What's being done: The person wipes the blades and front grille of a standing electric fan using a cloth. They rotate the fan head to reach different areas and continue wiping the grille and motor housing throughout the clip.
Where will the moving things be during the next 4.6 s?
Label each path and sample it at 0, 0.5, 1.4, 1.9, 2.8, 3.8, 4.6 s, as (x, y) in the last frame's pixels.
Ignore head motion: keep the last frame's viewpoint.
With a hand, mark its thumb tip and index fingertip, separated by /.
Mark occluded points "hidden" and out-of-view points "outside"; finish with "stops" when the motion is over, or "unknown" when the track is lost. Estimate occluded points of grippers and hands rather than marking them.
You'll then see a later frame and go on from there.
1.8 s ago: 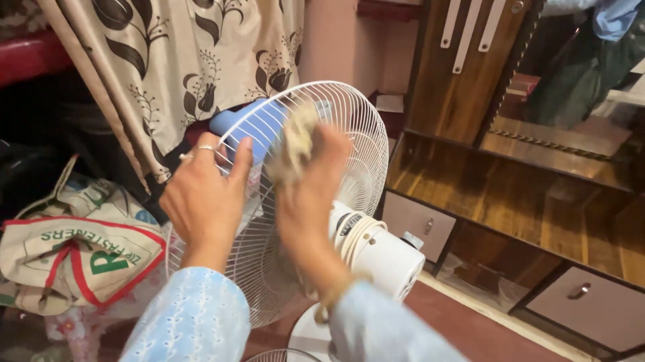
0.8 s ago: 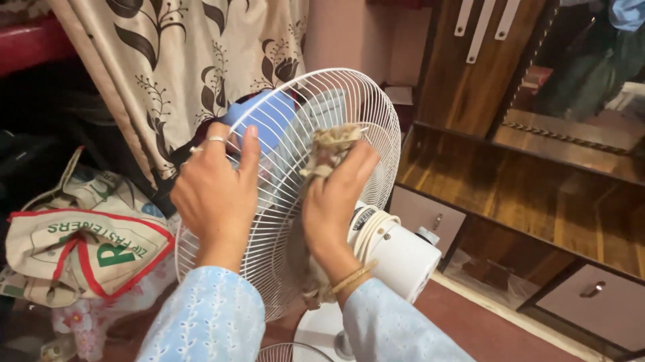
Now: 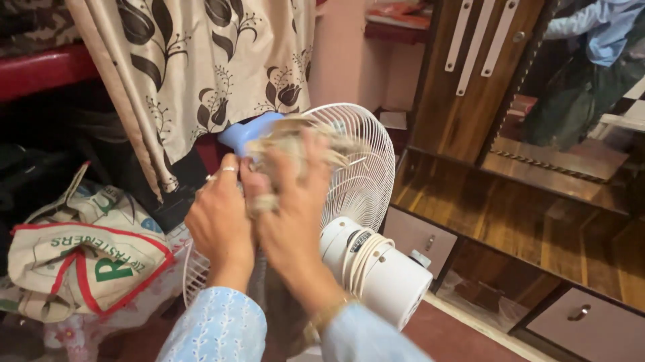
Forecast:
beige cleaning cloth: (297, 141) (310, 183) (321, 219) (324, 233) (337, 189) (321, 199) (317, 124)
white standing electric fan: (328, 233) (296, 227) (313, 231) (323, 236) (335, 230) (340, 216) (343, 213)
left hand: (237, 166)/(232, 164) (238, 161)/(229, 170) (263, 172)/(232, 148) (274, 180)/(241, 152) (330, 145)/(289, 119) (313, 147)/(280, 129) (298, 134)/(281, 135)
right hand: (265, 187)/(277, 161) (325, 87)/(339, 87) (339, 195)/(363, 168) (341, 202)/(365, 188) (316, 215)/(327, 187) (311, 219)/(332, 186) (332, 111)/(336, 103)

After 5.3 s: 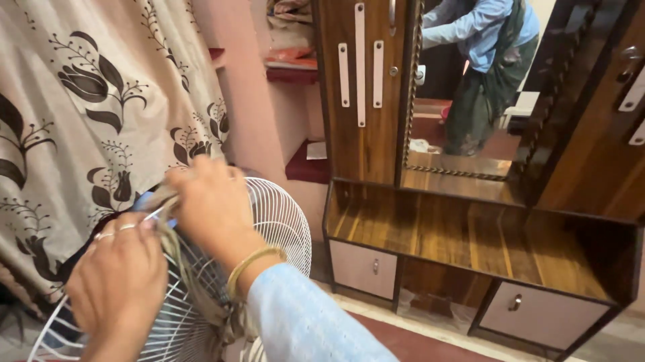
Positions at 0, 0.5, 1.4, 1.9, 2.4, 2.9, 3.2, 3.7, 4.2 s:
beige cleaning cloth: (181, 251) (224, 273) (213, 268) (222, 279) (208, 267) (217, 255) (215, 242) (227, 276) (274, 308)
white standing electric fan: (217, 317) (224, 329) (197, 346) (211, 346) (210, 328) (216, 331) (212, 309) outside outside
left hand: (147, 225)/(139, 229) (144, 223)/(145, 223) (166, 218)/(136, 220) (167, 223)/(138, 221) (132, 212)/(109, 209) (157, 225)/(118, 212) (190, 237)/(134, 213) (274, 342)/(208, 311) (282, 353)/(237, 327)
right hand: (169, 201)/(168, 182) (187, 191)/(203, 174) (182, 188)/(206, 175) (180, 192)/(203, 173) (154, 186)/(173, 153) (173, 202)/(192, 157) (194, 204)/(204, 163) (249, 274)/(242, 262) (264, 336)/(256, 312)

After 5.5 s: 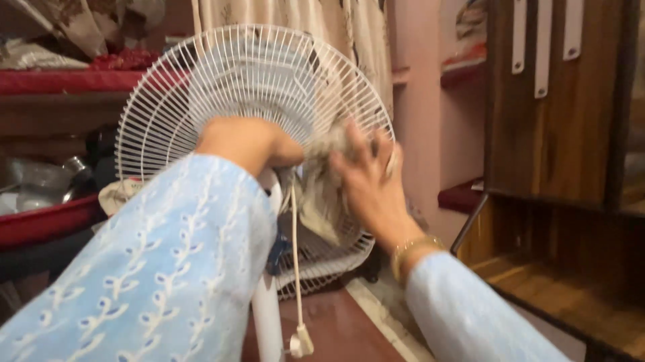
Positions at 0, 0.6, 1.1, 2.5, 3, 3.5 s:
beige cleaning cloth: (324, 181) (325, 221) (344, 183) (153, 144) (120, 171) (238, 161)
white standing electric fan: (257, 161) (259, 166) (251, 150) (220, 171) (220, 154) (226, 166)
left hand: (312, 153)/(275, 148) (305, 156)/(273, 145) (293, 148)/(277, 156) (178, 171)/(165, 132) (136, 211)/(115, 160) (222, 164)/(222, 120)
right hand: (348, 181)/(331, 158) (328, 258)/(300, 240) (308, 199)/(291, 170) (156, 175)/(130, 108) (150, 208)/(83, 141) (216, 117)/(233, 115)

